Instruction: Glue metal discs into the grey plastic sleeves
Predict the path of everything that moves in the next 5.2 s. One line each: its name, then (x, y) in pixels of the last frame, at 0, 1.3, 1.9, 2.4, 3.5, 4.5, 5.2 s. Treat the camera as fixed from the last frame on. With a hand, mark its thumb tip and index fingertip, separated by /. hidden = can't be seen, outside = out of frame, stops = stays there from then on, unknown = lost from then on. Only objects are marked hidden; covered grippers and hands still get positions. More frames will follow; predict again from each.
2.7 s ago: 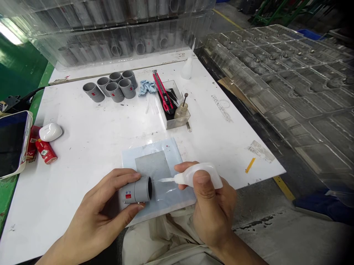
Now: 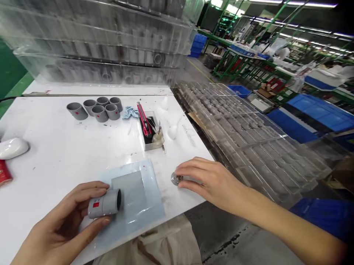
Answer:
grey plastic sleeve: (105, 204) (109, 209) (109, 209) (107, 207) (116, 193) stops
round metal disc insert: (176, 178) (128, 203) (127, 205) (125, 203) (116, 193) stops
thin metal applicator rod: (160, 127) (160, 127) (160, 127) (160, 127) (158, 128) (117, 182) (173, 146)
left hand: (100, 213)/(101, 194) (105, 219)/(108, 196) (105, 219)/(110, 196) (107, 219)/(109, 195) (113, 198)/(111, 172) (111, 202)/(116, 177) (110, 205)/(117, 182)
right hand: (180, 184)/(174, 176) (135, 207)/(131, 201) (132, 209)/(129, 201) (130, 203)/(129, 203) (158, 128)/(160, 129) (117, 183)/(113, 183) (166, 148)/(166, 143)

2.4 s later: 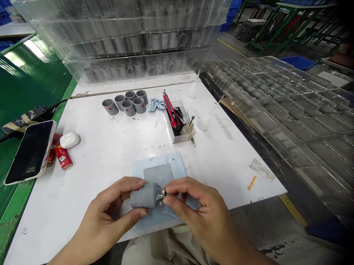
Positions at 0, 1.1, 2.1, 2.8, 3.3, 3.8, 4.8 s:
grey plastic sleeve: (143, 197) (150, 184) (150, 184) (150, 186) (155, 196) (156, 196) (158, 193)
round metal disc insert: (160, 195) (150, 185) (150, 185) (150, 186) (155, 193) (157, 195) (159, 192)
thin metal applicator rod: (191, 121) (189, 119) (154, 175) (222, 139) (192, 118) (176, 191) (223, 163)
left hand: (144, 207)/(144, 186) (147, 189)/(144, 164) (146, 192)/(149, 170) (145, 194)/(151, 175) (146, 202)/(158, 182) (145, 203)/(160, 181) (148, 201)/(158, 178)
right hand: (165, 196)/(164, 196) (190, 119)/(191, 120) (153, 176)/(150, 176) (210, 141)/(211, 135) (194, 115)/(195, 117) (182, 189)/(178, 188) (225, 145)/(223, 140)

